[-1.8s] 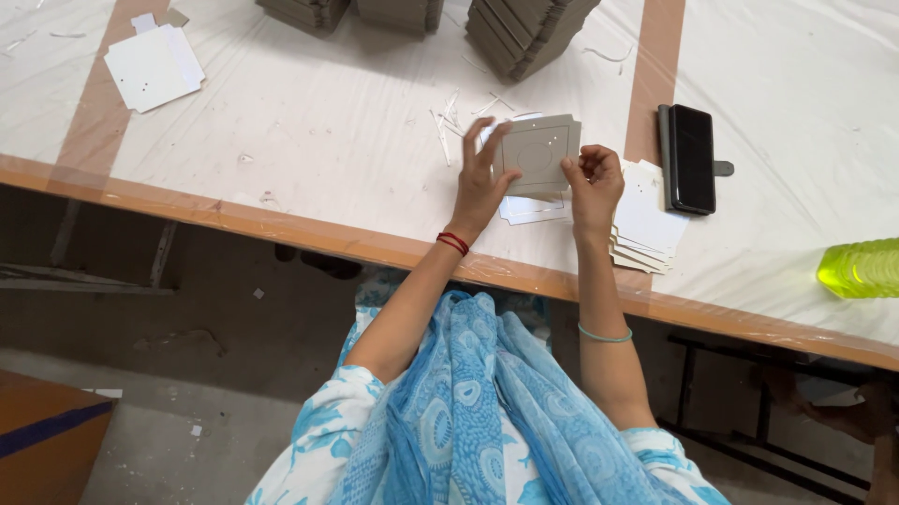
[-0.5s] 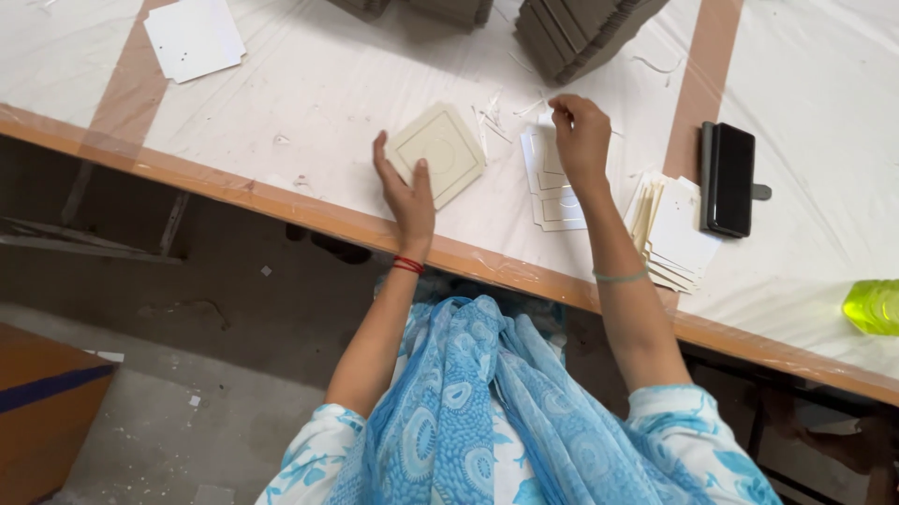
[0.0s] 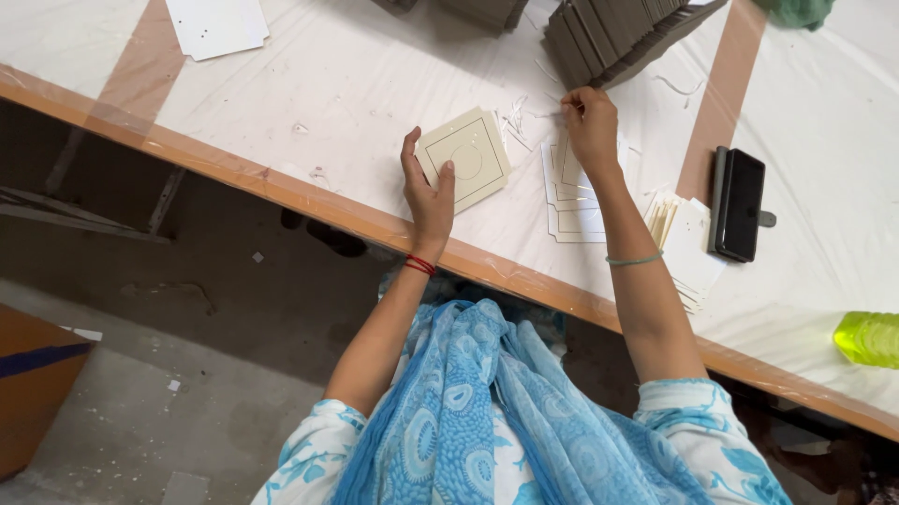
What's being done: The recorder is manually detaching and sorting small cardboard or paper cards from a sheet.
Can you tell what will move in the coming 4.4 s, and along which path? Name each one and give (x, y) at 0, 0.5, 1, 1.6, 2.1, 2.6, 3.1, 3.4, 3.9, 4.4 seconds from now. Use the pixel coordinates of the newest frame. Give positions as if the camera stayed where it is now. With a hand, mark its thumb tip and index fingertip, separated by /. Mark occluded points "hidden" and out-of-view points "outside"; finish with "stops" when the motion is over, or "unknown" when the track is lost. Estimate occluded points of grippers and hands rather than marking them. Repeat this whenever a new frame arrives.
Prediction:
cream card with gold square and circle: (462, 160) (467, 157) (473, 156) (474, 158) (474, 160) (475, 163) (479, 166) stops
thin white twist tie: (555, 111) (492, 163) (478, 171) (471, 169) (469, 167) (474, 167) stops
left hand: (449, 164)/(416, 129) (453, 157)/(462, 149) (464, 161)/(464, 160) (464, 163)/(465, 164) (465, 162)/(465, 163) (468, 162)/(467, 161) (476, 167)/(473, 168) (468, 163)/(468, 165) (464, 164)/(475, 169) (474, 167)/(475, 168)
right hand: (565, 105)/(566, 100) (497, 162)/(505, 153) (487, 181)/(489, 174) (484, 183)/(477, 171) (480, 177)/(478, 174) (478, 178)/(480, 169) (479, 180)/(485, 172) (481, 178)/(492, 158) (485, 169)/(498, 153) (481, 171)/(498, 157)

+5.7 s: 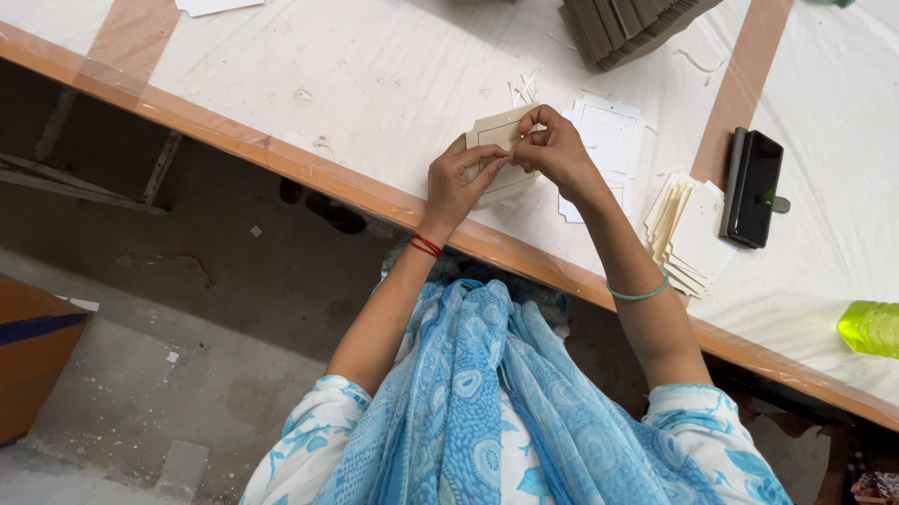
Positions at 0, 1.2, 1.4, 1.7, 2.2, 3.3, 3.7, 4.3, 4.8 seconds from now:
cream card with gold square and circle: (504, 150) (497, 135) (498, 135) (498, 136) (496, 134) (494, 140) (495, 141) (493, 145) (500, 159)
thin white twist tie: (510, 154) (492, 147) (491, 149) (492, 149) (493, 147) (499, 131) (501, 130) (494, 126) hidden
left hand: (503, 163)/(503, 151) (488, 149)/(488, 143) (488, 150)/(488, 142) (487, 151)/(488, 145) (488, 152)/(488, 144) (494, 156)/(490, 124) stops
right hand: (517, 152)/(524, 129) (497, 159)/(497, 143) (496, 156)/(497, 143) (497, 154)/(498, 147) (497, 149)/(512, 151) (503, 130)/(517, 134) (504, 131)/(517, 131) (498, 131)/(508, 123) (530, 133)/(546, 107)

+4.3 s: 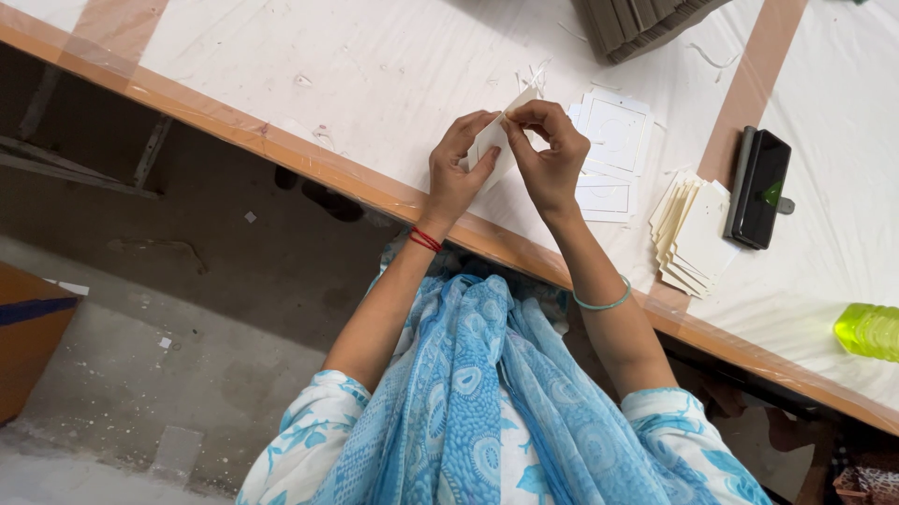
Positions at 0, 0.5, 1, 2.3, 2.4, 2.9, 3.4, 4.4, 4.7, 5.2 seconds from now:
cream card with gold square and circle: (501, 136) (508, 151) (501, 172) (511, 160) (508, 161) (506, 167) (525, 167) (739, 282) (742, 261) (719, 234)
left hand: (497, 149)/(497, 113) (499, 152)/(499, 118) (487, 137)/(497, 140) (471, 143)/(502, 123) (495, 157)/(499, 122) (496, 157)/(506, 132) (482, 159)/(528, 133) (749, 282)/(786, 263) (747, 259)/(777, 235) (720, 229)/(747, 203)
right hand: (507, 122)/(517, 114) (540, 124)/(557, 98) (523, 141)/(533, 118) (542, 136)/(556, 117) (542, 136)/(557, 119) (513, 131)/(531, 113) (534, 144)/(540, 143) (764, 292)/(789, 278) (794, 259)/(792, 247) (757, 231)/(790, 227)

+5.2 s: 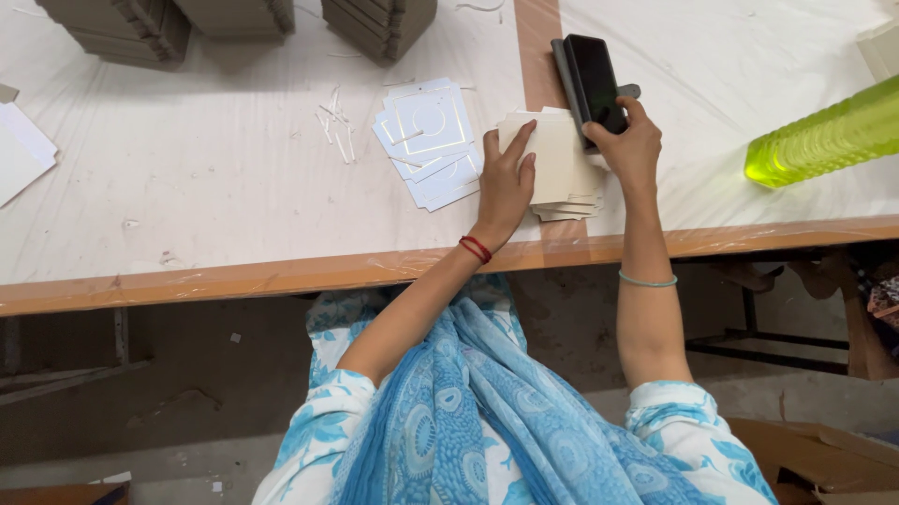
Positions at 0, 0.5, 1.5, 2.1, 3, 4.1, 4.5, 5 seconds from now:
cream card with gold square and circle: (538, 157) (569, 147) (576, 150) stops
cream card with gold square and circle: (428, 119) (428, 119) (428, 119) (459, 143) (409, 117) (338, 116) (286, 141) (291, 147)
left hand: (530, 155)/(532, 120) (556, 149)/(549, 114) (505, 175)/(491, 124) (455, 189)/(438, 159) (425, 167)/(417, 165) (323, 141)/(297, 131) (270, 170)/(246, 161) (273, 171)/(249, 161)
right hand: (588, 126)/(619, 101) (608, 112)/(616, 102) (582, 140)/(617, 115) (586, 134)/(617, 113) (586, 134)/(617, 115) (583, 133)/(616, 114) (560, 137)/(572, 123) (534, 208)/(539, 204)

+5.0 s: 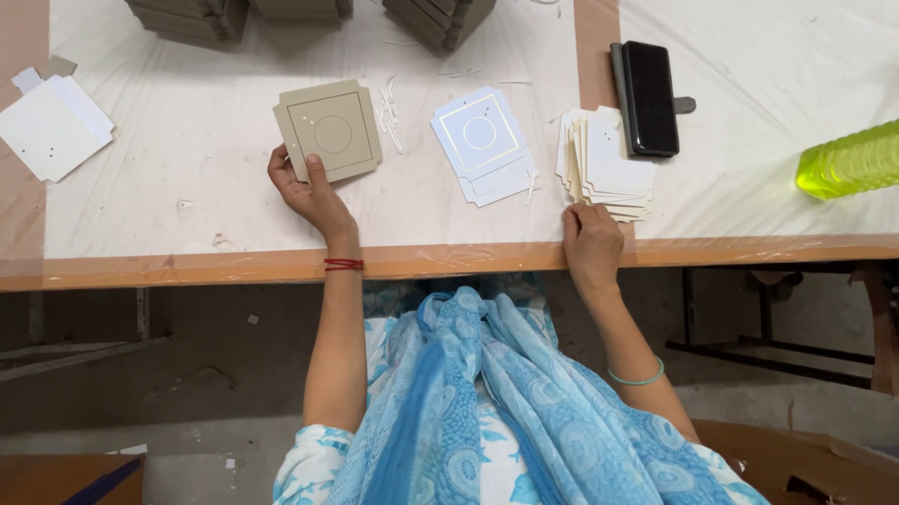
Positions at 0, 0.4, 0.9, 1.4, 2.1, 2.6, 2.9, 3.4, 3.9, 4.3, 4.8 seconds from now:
cream card with gold square and circle: (329, 132) (479, 161) (489, 167) stops
thin white twist tie: (567, 198) (577, 203) (549, 209) (533, 213) (533, 205) (535, 208) (533, 207) stops
left hand: (311, 154)/(289, 143) (449, 164)/(434, 132) (528, 198)/(528, 201) (529, 198)/(529, 202) (528, 200)/(529, 208) (530, 200)/(532, 211) (529, 199)/(529, 208) (535, 205)/(539, 205) (530, 207)/(534, 204) (535, 211)/(536, 208) (523, 201)/(528, 198)
right hand: (566, 213)/(572, 208) (574, 215)/(578, 216) (556, 217)/(553, 221) (545, 220)/(542, 214) (533, 221)/(537, 214) (535, 222)/(534, 215) (533, 222)/(536, 213) (540, 213)/(542, 209) (538, 214)/(539, 212) (536, 213)/(538, 210) (538, 209)/(551, 199)

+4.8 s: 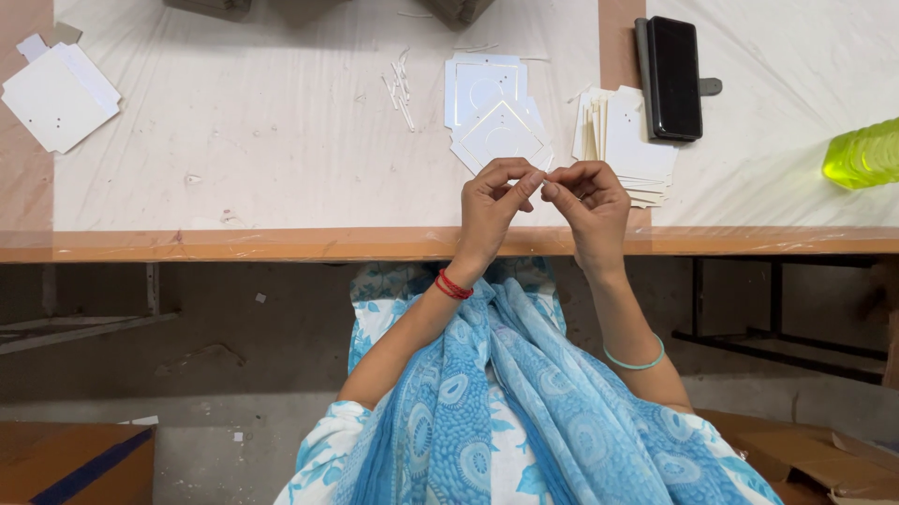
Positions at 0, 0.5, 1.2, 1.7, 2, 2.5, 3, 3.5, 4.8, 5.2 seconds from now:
cream card with gold square and circle: (501, 140) (501, 140) (501, 140) (501, 140) (501, 140) (501, 140) (501, 140) (501, 140) (521, 169) (517, 179)
thin white twist tie: (545, 178) (547, 184) (528, 218) (521, 226) (520, 230) (517, 224) (513, 222) (522, 223) (523, 179) (518, 178)
left hand: (536, 177)/(541, 174) (540, 184)/(543, 185) (519, 223)/(524, 213) (515, 232)/(514, 223) (513, 235)/(513, 227) (511, 227)/(513, 225) (508, 222)/(509, 219) (513, 223)/(515, 220) (491, 180)/(495, 146) (500, 201)/(511, 163)
right hand: (551, 186)/(565, 176) (553, 186)/(572, 180) (539, 213)/(553, 198) (530, 222)/(541, 204) (526, 228)/(540, 211) (523, 228)/(526, 214) (518, 226)/(517, 219) (525, 228)/(528, 222) (527, 183)/(544, 179) (522, 184)/(540, 182)

